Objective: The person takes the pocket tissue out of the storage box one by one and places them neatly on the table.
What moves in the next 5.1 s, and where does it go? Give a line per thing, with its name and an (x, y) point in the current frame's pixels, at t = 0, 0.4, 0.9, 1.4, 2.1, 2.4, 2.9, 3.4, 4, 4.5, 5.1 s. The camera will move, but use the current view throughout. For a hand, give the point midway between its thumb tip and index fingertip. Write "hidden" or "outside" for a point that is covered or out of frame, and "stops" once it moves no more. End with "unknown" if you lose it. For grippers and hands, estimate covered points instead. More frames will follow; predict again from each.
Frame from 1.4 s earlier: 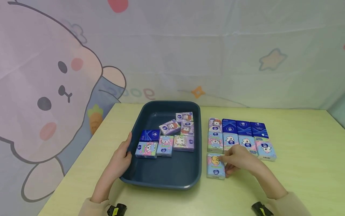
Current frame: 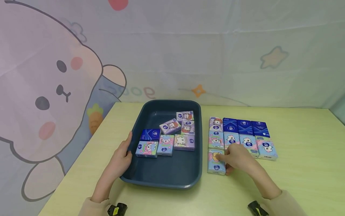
right hand: (216, 159) (217, 158) (217, 157) (218, 152) (203, 144) (189, 144) (179, 143) (174, 140) (169, 139) stops

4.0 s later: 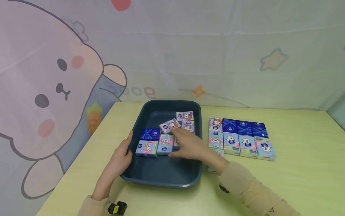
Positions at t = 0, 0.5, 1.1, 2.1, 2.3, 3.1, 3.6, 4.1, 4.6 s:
light blue tissue pack with pink cartoon: (165, 145) (165, 145) (165, 144) (167, 146) (169, 146) (184, 148) (196, 150) (206, 153) (218, 155)
right hand: (169, 139) (167, 140) (167, 141) (169, 142) (170, 144) (183, 145) (195, 146) (204, 150) (216, 151)

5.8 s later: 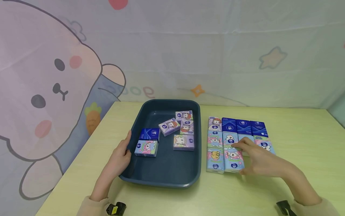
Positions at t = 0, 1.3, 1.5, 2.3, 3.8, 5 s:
right hand: (229, 156) (230, 160) (230, 160) (229, 160) (221, 151) (188, 143)

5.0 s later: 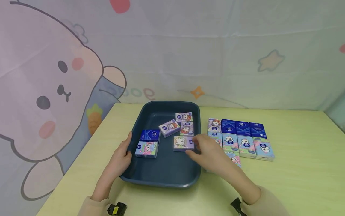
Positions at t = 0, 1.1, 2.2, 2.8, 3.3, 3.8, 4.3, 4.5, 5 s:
purple tissue pack with white cartoon animal: (184, 143) (177, 141) (176, 144) (174, 150) (179, 151) (184, 155) (193, 158) (198, 157) (206, 158)
right hand: (188, 144) (176, 145) (175, 146) (175, 146) (177, 147) (183, 149) (191, 152) (196, 152) (203, 153)

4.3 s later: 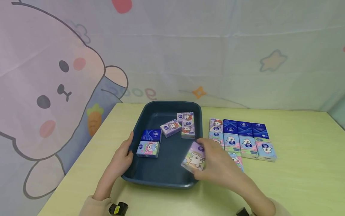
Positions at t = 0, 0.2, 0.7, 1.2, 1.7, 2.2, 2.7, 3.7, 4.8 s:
purple tissue pack with white cartoon animal: (195, 158) (200, 158) (208, 158) (217, 159) (229, 161) (239, 161) (249, 163) (252, 165) (251, 166)
right hand: (193, 152) (197, 152) (204, 153) (211, 153) (222, 155) (232, 156) (241, 158) (244, 159) (242, 161)

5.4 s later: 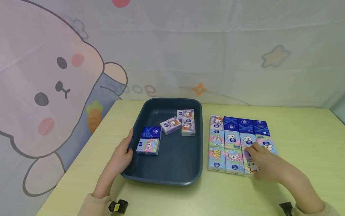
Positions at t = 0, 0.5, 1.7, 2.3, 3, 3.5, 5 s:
purple tissue pack with white cartoon animal: (252, 163) (251, 163) (250, 170) (250, 170) hidden hidden hidden
right hand: (242, 159) (238, 157) (207, 138) (191, 135) (184, 130) (185, 127) (183, 129)

